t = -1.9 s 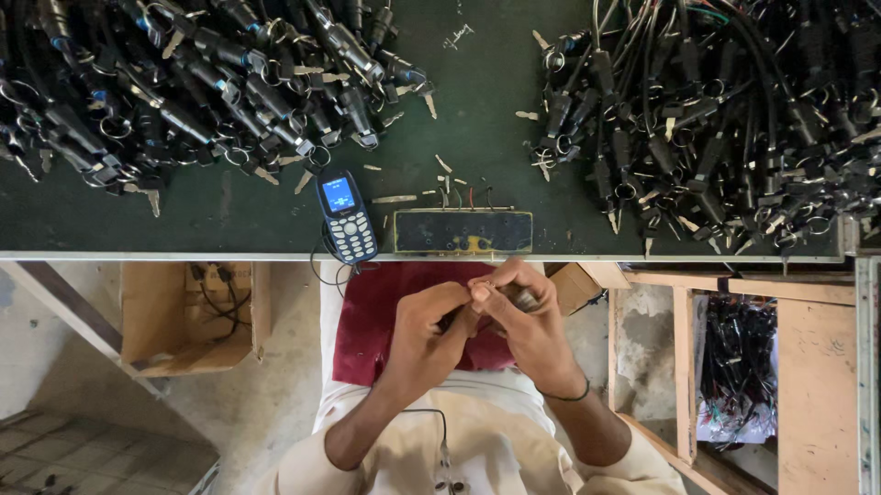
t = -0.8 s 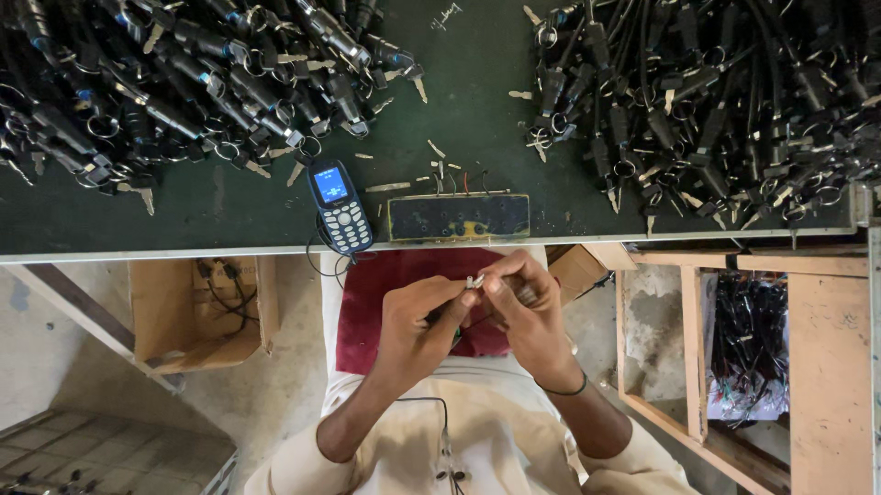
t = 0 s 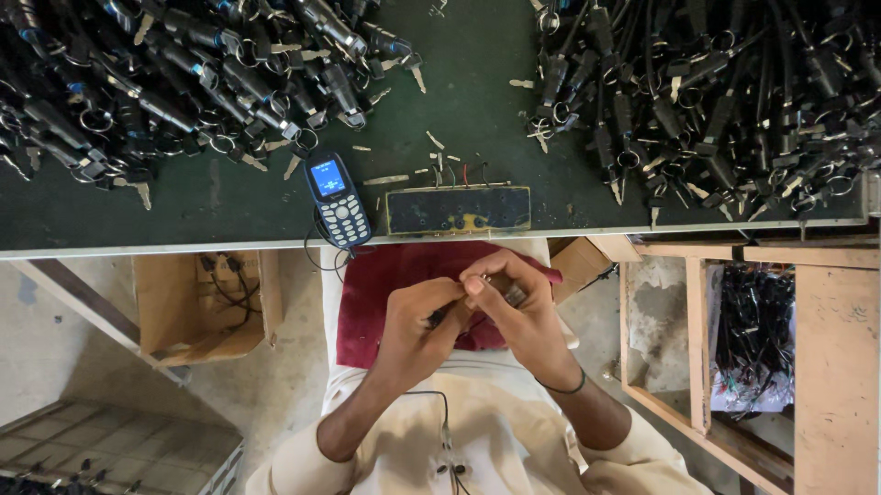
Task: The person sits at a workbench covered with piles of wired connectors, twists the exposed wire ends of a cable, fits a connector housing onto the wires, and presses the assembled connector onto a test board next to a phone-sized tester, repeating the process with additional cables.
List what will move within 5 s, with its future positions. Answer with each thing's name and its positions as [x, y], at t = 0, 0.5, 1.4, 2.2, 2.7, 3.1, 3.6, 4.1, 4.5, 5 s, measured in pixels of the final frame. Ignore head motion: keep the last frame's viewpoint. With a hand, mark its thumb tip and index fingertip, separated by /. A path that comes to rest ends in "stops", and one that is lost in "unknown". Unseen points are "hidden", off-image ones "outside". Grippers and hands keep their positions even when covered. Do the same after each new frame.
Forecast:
black ignition switch with cable and keys: [449, 313] [444, 308] [455, 331] [446, 327] [442, 323] stops
left hand: [469, 301]/[470, 302] [455, 281]/[462, 286] [472, 252]/[469, 250] [454, 245]/[452, 242] [452, 242]/[451, 243] [454, 243]/[454, 243] [448, 245]/[449, 244] [450, 243]/[453, 242] [448, 262]/[443, 271] [451, 251]/[448, 258]
right hand: [474, 284]/[470, 279] [489, 279]/[476, 256] [498, 258]/[496, 277] [484, 241]/[475, 260] [484, 252]/[478, 272] [488, 254]/[481, 273] [486, 257]/[477, 276] [470, 257]/[467, 267] stops

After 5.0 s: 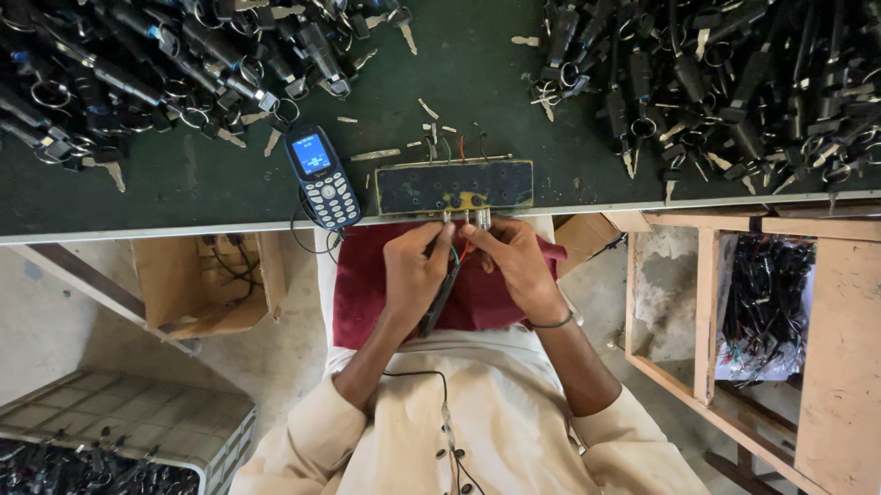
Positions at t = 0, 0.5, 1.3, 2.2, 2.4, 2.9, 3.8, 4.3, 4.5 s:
black ignition switch with cable and keys: [439, 298] [437, 298] [437, 281] [505, 275] [502, 271] [510, 272] [492, 269] [507, 279] [517, 388]
left hand: [450, 227]/[447, 235] [436, 228]/[432, 240] [445, 207]/[452, 225] [499, 293]/[489, 275] [497, 289]/[488, 271] [506, 289]/[493, 276] [498, 287]/[505, 255] [506, 303]/[504, 264] [516, 404]/[532, 367]
right hand: [470, 230]/[464, 240] [469, 230]/[463, 235] [459, 287]/[447, 264] [533, 283]/[531, 272] [539, 284]/[529, 267] [543, 279]/[539, 265] [527, 247]/[512, 218] [523, 251]/[531, 197] [724, 228]/[679, 185]

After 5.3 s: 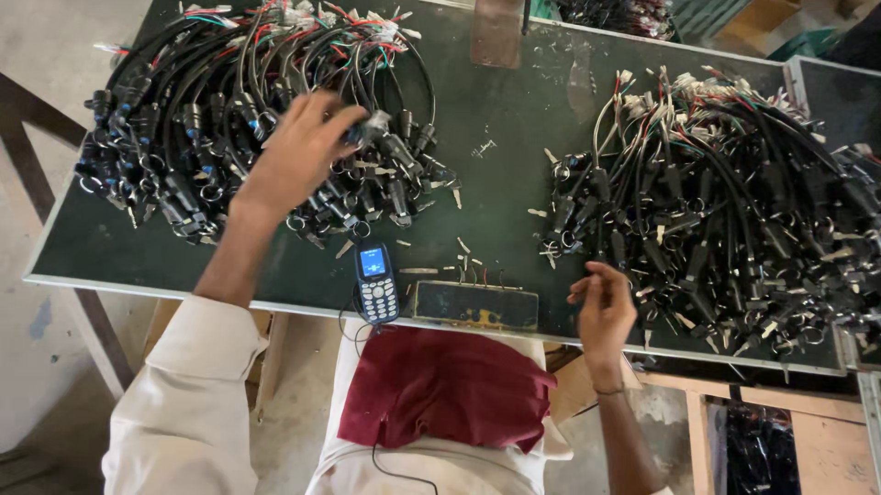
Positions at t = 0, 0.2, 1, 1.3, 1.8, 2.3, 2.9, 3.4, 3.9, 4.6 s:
black ignition switch with cable and keys: [358, 133] [348, 111] [348, 111] [348, 111] [348, 111] [348, 111] [348, 111] [348, 111] [348, 111] hidden
black ignition switch with cable and keys: hidden hidden hidden hidden hidden hidden hidden [636, 179] [511, 336] [455, 415]
left hand: [357, 142]/[373, 101] [250, 200]/[246, 151] [256, 260]/[249, 254] [259, 276]/[253, 267] [335, 305]/[327, 283] [373, 298]/[352, 274] [406, 470]/[416, 446] [452, 427]/[466, 412] [456, 350]/[454, 294] [477, 361]/[487, 379]
right hand: [595, 270]/[591, 260] [585, 292]/[584, 279] [569, 304]/[569, 296] [564, 312]/[564, 307] [571, 301]/[565, 294] [459, 286]/[454, 275] [498, 444]/[495, 421] [586, 157]/[619, 160] [527, 361]/[524, 349] [499, 372]/[501, 357]

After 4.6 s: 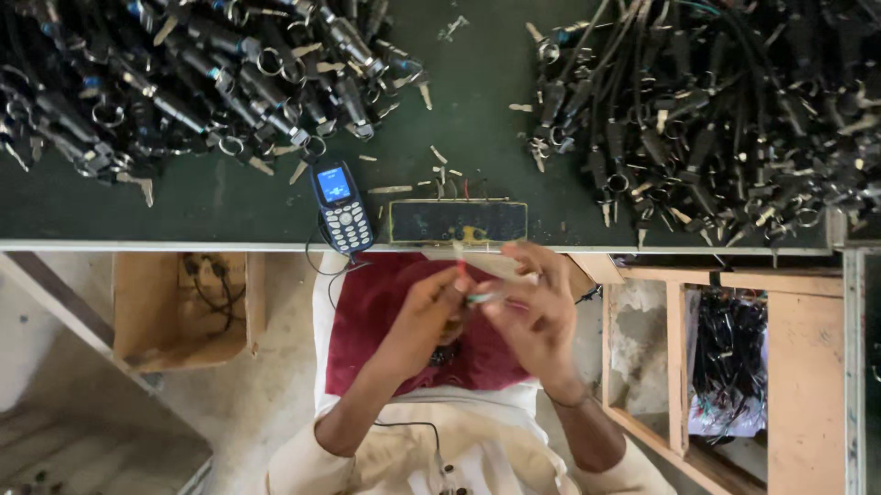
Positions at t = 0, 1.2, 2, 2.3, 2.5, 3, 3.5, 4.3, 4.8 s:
left hand: [465, 281]/[476, 296] [471, 302]/[475, 325] [469, 298]/[471, 303] [469, 310]/[471, 305] [471, 303]/[468, 299] [463, 299]/[464, 298] [463, 299]/[467, 296] [460, 267]/[464, 278] [463, 265]/[467, 274]
right hand: [489, 292]/[490, 276] [487, 287]/[461, 273] [482, 279]/[473, 269] [468, 283]/[462, 282] [476, 279]/[472, 274] [471, 284]/[475, 287] [479, 281]/[476, 287] [495, 277]/[478, 273] [495, 280]/[482, 277]

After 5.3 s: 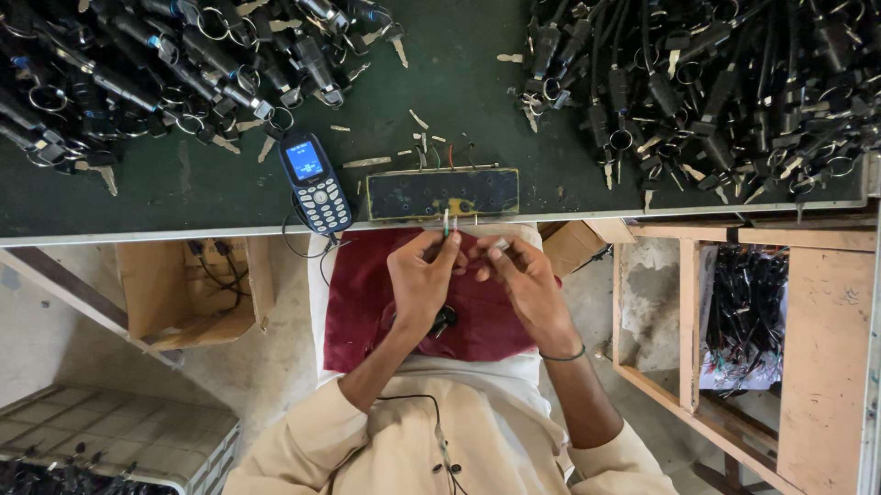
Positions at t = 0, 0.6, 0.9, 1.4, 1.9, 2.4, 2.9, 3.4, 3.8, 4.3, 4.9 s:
black ignition switch with cable and keys: [442, 320] [440, 320] [439, 322] [433, 323] [432, 324] [434, 323] [434, 322] [433, 323] [430, 322] [463, 311] [490, 286]
left hand: [457, 234]/[460, 243] [453, 227]/[455, 234] [455, 227]/[455, 232] [433, 241]/[428, 244] [435, 241]/[433, 250] [442, 244]/[435, 250] [429, 243]/[423, 258] [425, 244]/[416, 260] [431, 228]/[438, 241] [439, 219]/[451, 236] [482, 309]/[492, 272]
right hand: [492, 250]/[480, 243] [471, 230]/[465, 250] [476, 228]/[468, 252] [459, 231]/[452, 239] [462, 231]/[455, 237] [461, 231]/[453, 238] [461, 230]/[453, 237] [460, 230]/[453, 237] [468, 272]/[457, 262] [474, 317]/[468, 302] [510, 291]/[514, 281]

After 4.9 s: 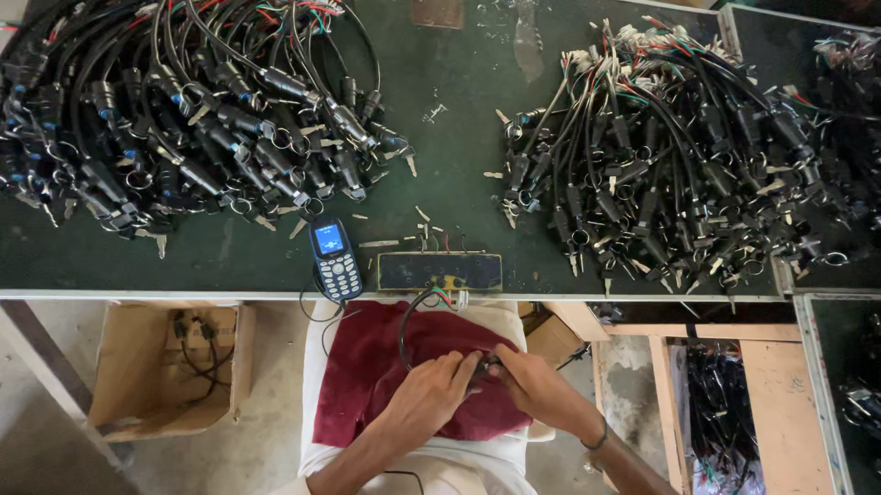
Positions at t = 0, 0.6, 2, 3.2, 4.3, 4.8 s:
black ignition switch with cable and keys: [476, 367] [470, 377] [469, 373] [448, 369] [465, 365] [452, 366]
left hand: [468, 389]/[479, 351] [474, 394]/[470, 373] [449, 387]/[447, 382] [462, 387]/[459, 356] [477, 396]/[453, 321] [453, 389]/[455, 322]
right hand: [496, 374]/[499, 364] [497, 381]/[489, 366] [497, 366]/[503, 365] [619, 315]/[641, 269] [480, 383]/[494, 316] [500, 430]/[491, 390]

